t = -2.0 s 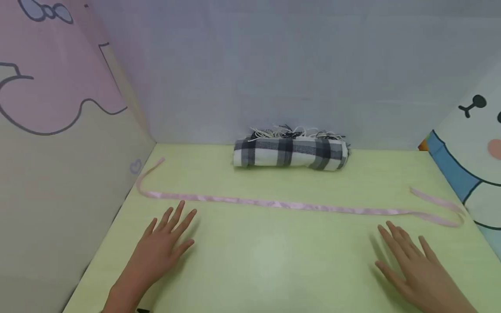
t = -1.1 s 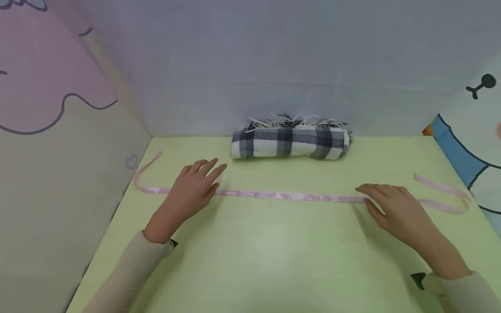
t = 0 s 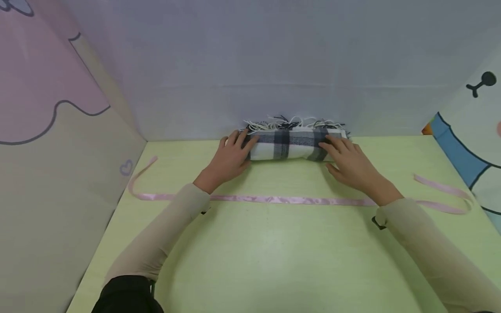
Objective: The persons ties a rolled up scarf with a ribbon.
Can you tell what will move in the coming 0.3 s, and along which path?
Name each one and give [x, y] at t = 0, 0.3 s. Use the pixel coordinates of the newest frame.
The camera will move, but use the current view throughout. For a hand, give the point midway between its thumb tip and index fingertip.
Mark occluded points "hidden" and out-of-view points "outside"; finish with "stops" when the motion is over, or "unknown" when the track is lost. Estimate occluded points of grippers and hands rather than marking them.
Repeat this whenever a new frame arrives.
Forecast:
left hand: [253, 149] [263, 144]

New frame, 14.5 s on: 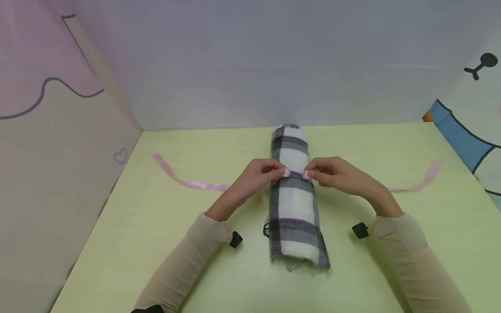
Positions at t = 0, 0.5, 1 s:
left hand: [285, 172] [292, 177] [296, 180]
right hand: [305, 177] [302, 174] [292, 169]

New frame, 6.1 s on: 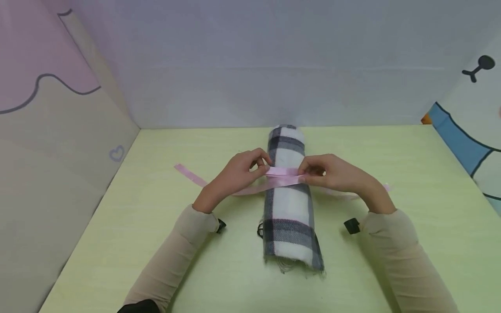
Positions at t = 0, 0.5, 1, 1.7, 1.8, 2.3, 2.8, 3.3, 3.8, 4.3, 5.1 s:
left hand: [268, 166] [260, 164] [255, 163] [247, 172] [244, 173] [231, 175] [222, 168] [214, 165] [208, 163] [200, 162] [177, 159]
right hand: [298, 180] [308, 177] [314, 178] [326, 181] [326, 180] [330, 172] [345, 169] [354, 169] [360, 168] [365, 170] [385, 170]

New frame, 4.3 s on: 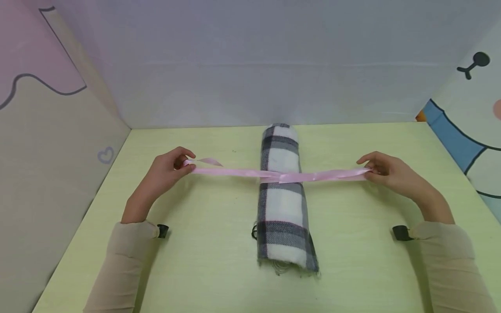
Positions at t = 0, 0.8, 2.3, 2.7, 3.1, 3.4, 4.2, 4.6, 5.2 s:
left hand: [193, 163] [169, 160] [143, 164] [152, 162] [174, 162] [189, 165] [232, 173] [251, 175] [238, 179]
right hand: [361, 169] [381, 169] [415, 162] [386, 162] [363, 169] [347, 174] [317, 183] [313, 182] [323, 176]

